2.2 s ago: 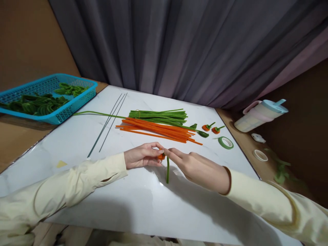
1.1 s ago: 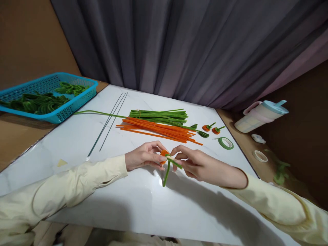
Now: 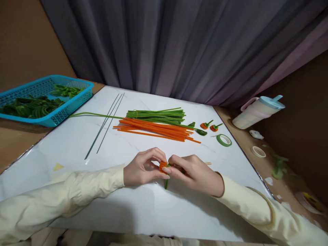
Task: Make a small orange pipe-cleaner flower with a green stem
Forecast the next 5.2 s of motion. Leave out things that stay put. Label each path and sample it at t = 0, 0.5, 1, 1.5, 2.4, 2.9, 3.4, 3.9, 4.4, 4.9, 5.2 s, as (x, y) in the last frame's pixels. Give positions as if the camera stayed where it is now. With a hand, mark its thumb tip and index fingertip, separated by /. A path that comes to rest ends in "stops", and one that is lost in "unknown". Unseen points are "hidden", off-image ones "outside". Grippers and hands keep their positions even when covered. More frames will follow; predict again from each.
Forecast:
orange pipe-cleaner flower with green stem: (163, 166) (163, 168) (164, 168) (164, 165) (164, 164) (164, 164) (163, 166) (163, 165) (164, 160) (162, 151) (163, 154)
thin wooden stick: (189, 165) (190, 165) (191, 166) (192, 164) (187, 172) (191, 168) (190, 167) (190, 167) (189, 160) (188, 156) (218, 178)
left hand: (166, 176)/(165, 165) (168, 179)/(163, 166) (169, 180)/(162, 166) (168, 176)/(162, 165) (168, 173)/(160, 163) (166, 171)/(160, 162) (168, 177)/(160, 166) (169, 177)/(163, 166) (168, 169)/(164, 158) (163, 153)/(163, 149) (163, 153)/(168, 151)
right hand: (166, 170)/(171, 172) (167, 171)/(172, 174) (168, 172)/(173, 176) (169, 170)/(174, 173) (175, 173)/(169, 164) (166, 171)/(173, 171) (168, 172)/(171, 173) (172, 170)/(174, 175) (169, 171)/(169, 156) (192, 158)/(190, 160) (184, 160)/(179, 156)

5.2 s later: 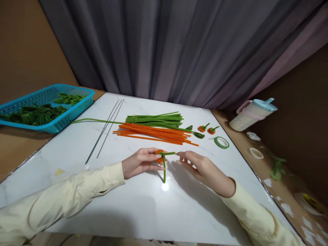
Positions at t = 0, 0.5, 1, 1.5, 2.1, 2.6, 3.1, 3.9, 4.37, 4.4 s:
orange pipe-cleaner flower with green stem: (160, 156) (161, 170) (166, 165) (167, 164) (168, 165) (168, 168) (166, 170) (170, 165) stops
left hand: (160, 156)/(165, 154) (162, 164)/(165, 173) (164, 159)/(170, 162) (167, 166)/(167, 158) (168, 164)/(167, 159) (168, 169)/(168, 164) (168, 170)/(168, 167) (169, 169)/(170, 160) (164, 174)/(167, 165) (164, 174)/(167, 164)
right hand: (181, 162)/(177, 158) (166, 170)/(166, 173) (175, 162)/(170, 167) (177, 165)/(171, 166) (178, 164)/(172, 166) (174, 166)/(174, 169) (171, 171)/(172, 173) (188, 163)/(191, 162) (189, 164)/(192, 169) (189, 164)/(191, 169)

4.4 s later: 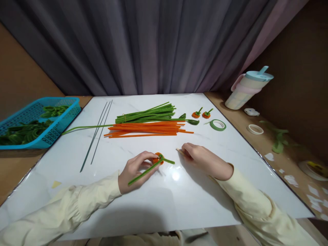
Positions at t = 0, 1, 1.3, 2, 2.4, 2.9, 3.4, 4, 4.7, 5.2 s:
orange pipe-cleaner flower with green stem: (159, 159) (154, 152) (153, 153) (157, 152) (156, 149) (155, 151) (155, 156) stops
thin wooden stick: (180, 151) (179, 176) (180, 177) (181, 173) (180, 173) (180, 172) (170, 160) (165, 159) hidden hidden
left hand: (157, 168)/(158, 158) (152, 160)/(155, 155) (152, 161)/(155, 155) (156, 153)/(161, 146) (155, 150)/(161, 141) (153, 148)/(159, 144) (155, 151)/(160, 151) (155, 153)/(160, 154) (157, 154)/(159, 155) (157, 155)/(158, 157)
right hand: (184, 153)/(187, 158) (162, 159)/(163, 171) (161, 161)/(160, 167) (165, 160)/(156, 150) (165, 159)/(157, 147) (165, 160)/(157, 149) (169, 162)/(159, 149) (166, 160)/(160, 151) (165, 159)/(155, 158) (166, 160)/(154, 158)

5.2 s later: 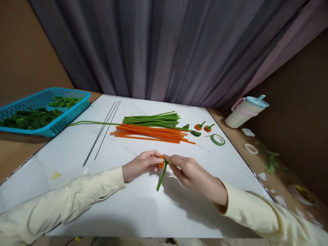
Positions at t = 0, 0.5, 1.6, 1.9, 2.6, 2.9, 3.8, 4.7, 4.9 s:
orange pipe-cleaner flower with green stem: (162, 163) (161, 160) (159, 161) (159, 161) (160, 165) (161, 164) (161, 167) (159, 157) (156, 153)
thin wooden stick: hidden (168, 160) hidden hidden (183, 168) (184, 168) (184, 170) (174, 160) (181, 146)
left hand: (164, 159)/(164, 162) (164, 158)/(162, 159) (163, 166)/(162, 159) (162, 167)/(162, 158) (162, 171)/(163, 164) (163, 172)/(163, 165) (164, 174)/(164, 168) (161, 159)/(160, 153) (156, 150)/(158, 149)
right hand: (172, 165)/(161, 162) (170, 162)/(165, 160) (163, 160)/(163, 163) (165, 162)/(163, 163) (168, 168)/(165, 168) (164, 169)/(166, 168) (169, 170)/(167, 174) (172, 162)/(164, 157) (182, 152)/(176, 144)

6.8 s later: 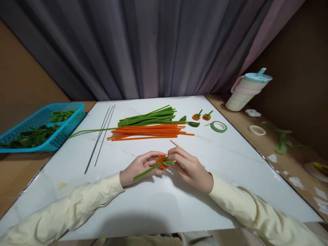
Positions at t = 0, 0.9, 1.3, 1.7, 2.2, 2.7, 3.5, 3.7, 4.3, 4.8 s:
orange pipe-cleaner flower with green stem: (162, 162) (163, 167) (164, 168) (164, 171) (164, 172) (165, 172) (164, 173) (164, 173) (166, 173) (163, 175)
left hand: (162, 171)/(164, 156) (162, 167)/(165, 163) (162, 169)/(165, 164) (162, 172)/(165, 167) (163, 172)/(166, 168) (164, 171)/(165, 168) stops
right hand: (172, 161)/(166, 164) (169, 165)/(167, 169) (167, 165)/(170, 170) (169, 170)/(171, 174) (168, 173)/(171, 177) (172, 170)/(167, 174) (170, 172)/(171, 173) (172, 171)/(171, 174) (176, 168)/(171, 177) (172, 183)/(171, 184)

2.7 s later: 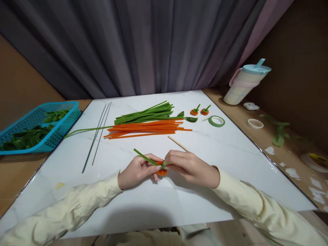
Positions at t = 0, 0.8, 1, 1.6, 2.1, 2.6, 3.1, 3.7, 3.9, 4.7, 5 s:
left hand: (161, 168)/(162, 165) (160, 171)/(164, 166) (160, 170)/(164, 166) (162, 167)/(163, 165) (162, 167)/(163, 167) (159, 165)/(163, 165) (157, 164)/(162, 157) (160, 165)/(161, 163) (158, 161)/(159, 159) (161, 169)/(157, 160) (161, 167)/(159, 160)
right hand: (168, 166)/(164, 170) (168, 168)/(169, 169) (170, 167)/(168, 170) (173, 164)/(168, 173) (169, 179)/(168, 180) (175, 179)/(169, 174) (165, 159)/(172, 171) (167, 163)/(168, 171) (167, 156)/(168, 163) (158, 180)/(159, 167) (159, 174)/(161, 163)

